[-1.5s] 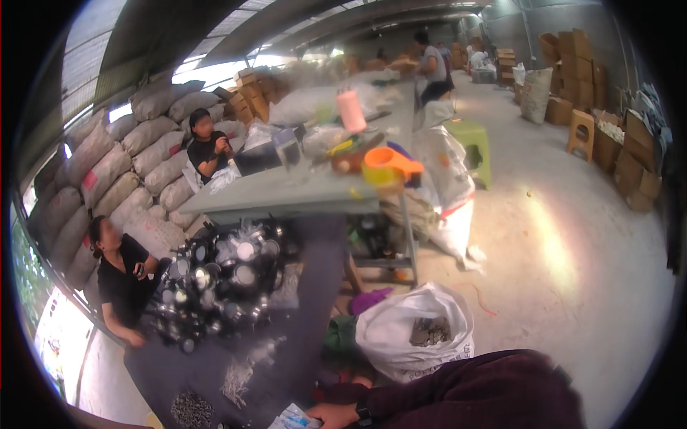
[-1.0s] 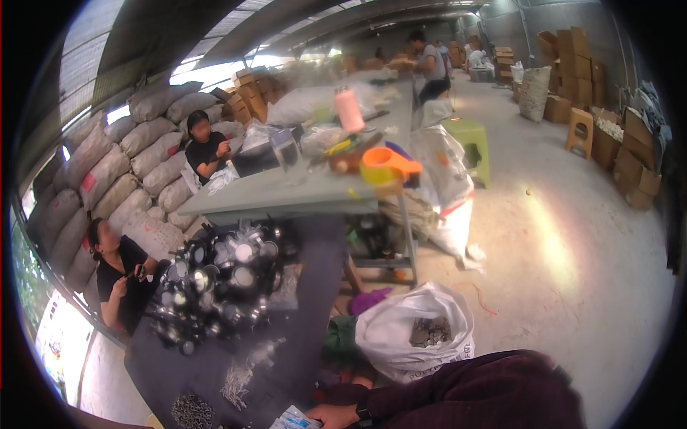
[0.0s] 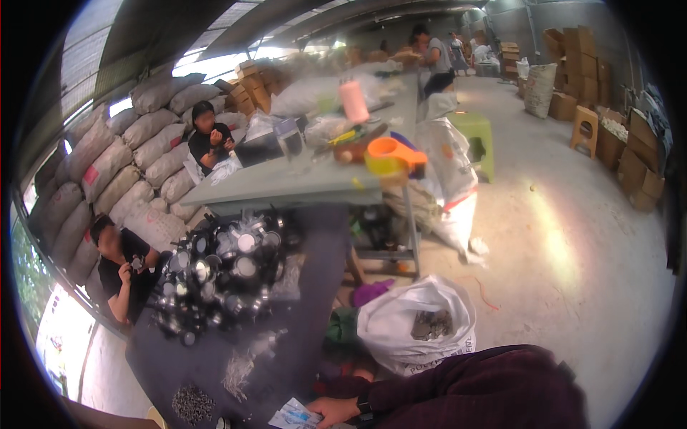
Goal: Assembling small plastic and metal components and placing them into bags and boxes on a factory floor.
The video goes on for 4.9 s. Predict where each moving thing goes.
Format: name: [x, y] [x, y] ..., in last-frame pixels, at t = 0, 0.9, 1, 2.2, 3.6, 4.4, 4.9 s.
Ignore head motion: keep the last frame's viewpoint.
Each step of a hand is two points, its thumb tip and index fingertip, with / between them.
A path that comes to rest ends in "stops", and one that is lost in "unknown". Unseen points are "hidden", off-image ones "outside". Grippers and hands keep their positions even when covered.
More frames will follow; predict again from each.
white ice pop in blue-and-white wrapper: [294, 416] [295, 419] [295, 418] [296, 421] outside [270, 425] outside
left hand: outside outside outside outside outside outside/[286, 428] outside
right hand: [317, 428]/[305, 419] outside/[305, 422] outside/[306, 421] outside/[302, 425] [320, 404]/[312, 387] [304, 396]/[301, 386] [263, 417]/[269, 415]

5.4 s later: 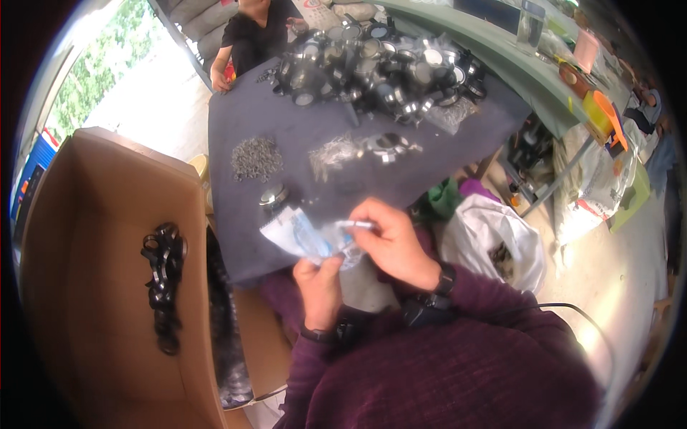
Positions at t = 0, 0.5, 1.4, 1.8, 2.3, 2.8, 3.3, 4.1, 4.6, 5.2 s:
white ice pop in blue-and-white wrapper: [311, 237] [329, 239] [336, 223] [352, 225] [334, 219] [354, 244] [355, 264] [334, 267] [329, 262] [323, 265]
left hand: [338, 257]/[331, 242] [338, 252]/[328, 238] [342, 249]/[339, 235] [360, 249]/[356, 235] [347, 241]/[343, 229] [366, 263]/[371, 252] [345, 266]/[343, 237] [300, 243]/[309, 246] [301, 242]/[307, 245] [289, 240]/[296, 244]
right hand: [350, 231]/[352, 225] [343, 247]/[346, 220] [372, 201]/[363, 212] [372, 188]/[377, 188] [368, 211]/[367, 206] [367, 238]/[371, 236] [362, 263]/[369, 263] [372, 304]/[375, 296] [365, 286]/[371, 280] [368, 301]/[364, 277]

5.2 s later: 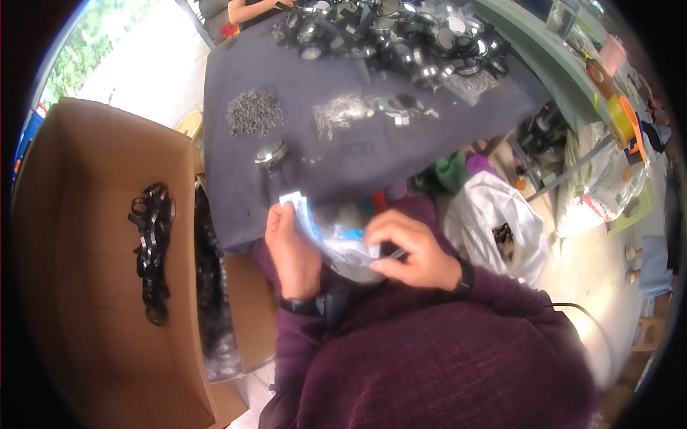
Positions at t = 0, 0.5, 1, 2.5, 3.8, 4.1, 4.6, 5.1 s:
white ice pop in blue-and-white wrapper: [324, 234] [335, 223] [328, 204] [367, 193] [353, 204] [358, 201] [345, 200] [361, 203]
left hand: [286, 203]/[294, 208] [296, 209]/[302, 193] [333, 216]/[332, 195] [372, 223]/[370, 209] [357, 221]/[352, 205] [363, 221]/[358, 202] [354, 222]/[350, 205] [363, 221]/[359, 205]
right hand: [372, 278]/[370, 250] [361, 255]/[356, 236] [349, 234]/[347, 210] [372, 194]/[375, 139] [384, 206]/[384, 206] [386, 213]/[380, 208] [377, 212]/[371, 204] [379, 209]/[374, 202]

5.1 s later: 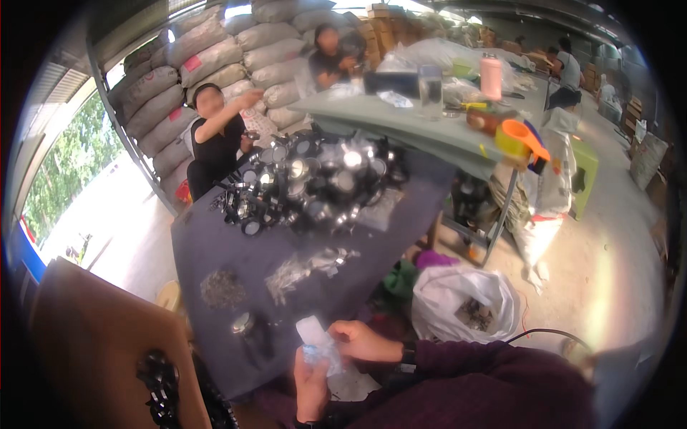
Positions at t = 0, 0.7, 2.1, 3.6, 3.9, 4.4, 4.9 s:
white ice pop in blue-and-white wrapper: [319, 345] [310, 344] [279, 346] hidden [283, 351] [290, 349] outside
left hand: [324, 358]/[319, 347] [313, 363]/[295, 349] [294, 359]/[276, 345] unknown
right hand: [335, 345]/[329, 342] [320, 341]/[315, 334] [360, 351]/[358, 340] [358, 354]/[357, 344] [360, 357]/[358, 345] [362, 352]/[361, 339] [363, 355]/[362, 341]

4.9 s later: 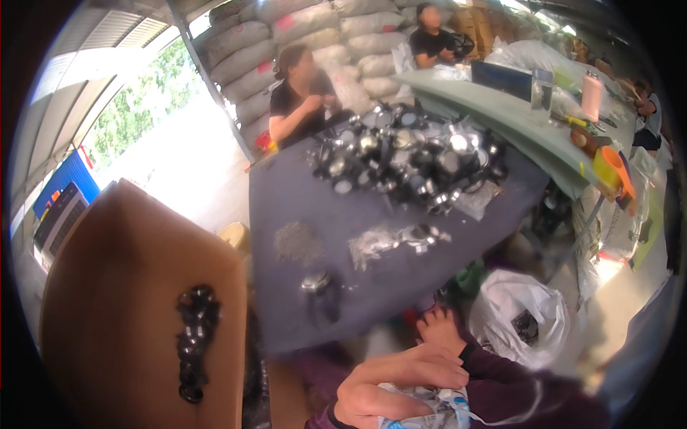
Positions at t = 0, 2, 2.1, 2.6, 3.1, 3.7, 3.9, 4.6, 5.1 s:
white ice pop in blue-and-white wrapper: [429, 411] [431, 366] [434, 378] [438, 392] [434, 396] [434, 400] [434, 404] [429, 399] [387, 329]
left hand: [418, 428]/[430, 411] [429, 362]/[412, 341] [432, 379]/[415, 353] [435, 395]/[403, 372] [433, 396]/[398, 377] [429, 416]/[416, 404] outside/[419, 418] [409, 426]/[409, 419] [397, 342]/[375, 314]

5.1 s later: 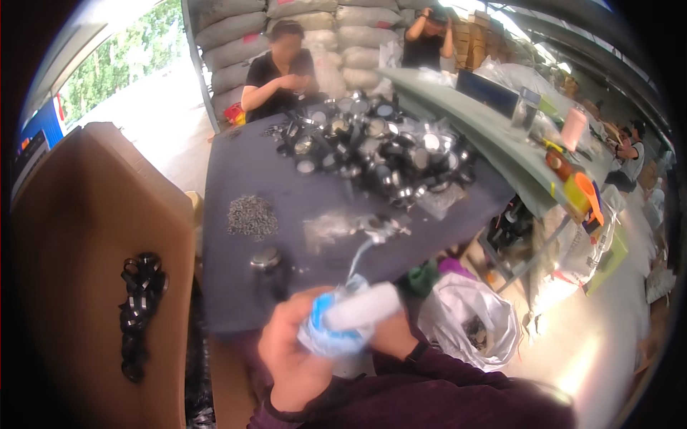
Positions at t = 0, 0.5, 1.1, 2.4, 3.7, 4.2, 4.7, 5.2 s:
white ice pop in blue-and-white wrapper: [343, 319] [358, 360] [347, 343] [187, 354] [326, 359] [368, 351] [409, 382] [434, 399]
left hand: [354, 333]/[330, 300] [367, 361]/[340, 327] [359, 351]/[328, 320] [217, 383]/[188, 339] [340, 368]/[298, 317] [380, 358]/[359, 317] [401, 387]/[398, 335] [413, 413]/[425, 385]
right hand: [369, 331]/[375, 316] [368, 334]/[372, 319] [361, 327]/[367, 312] [403, 309]/[408, 299] [410, 322]/[413, 308] [410, 322]/[417, 308] [400, 328]/[407, 315] [402, 319]/[405, 315]

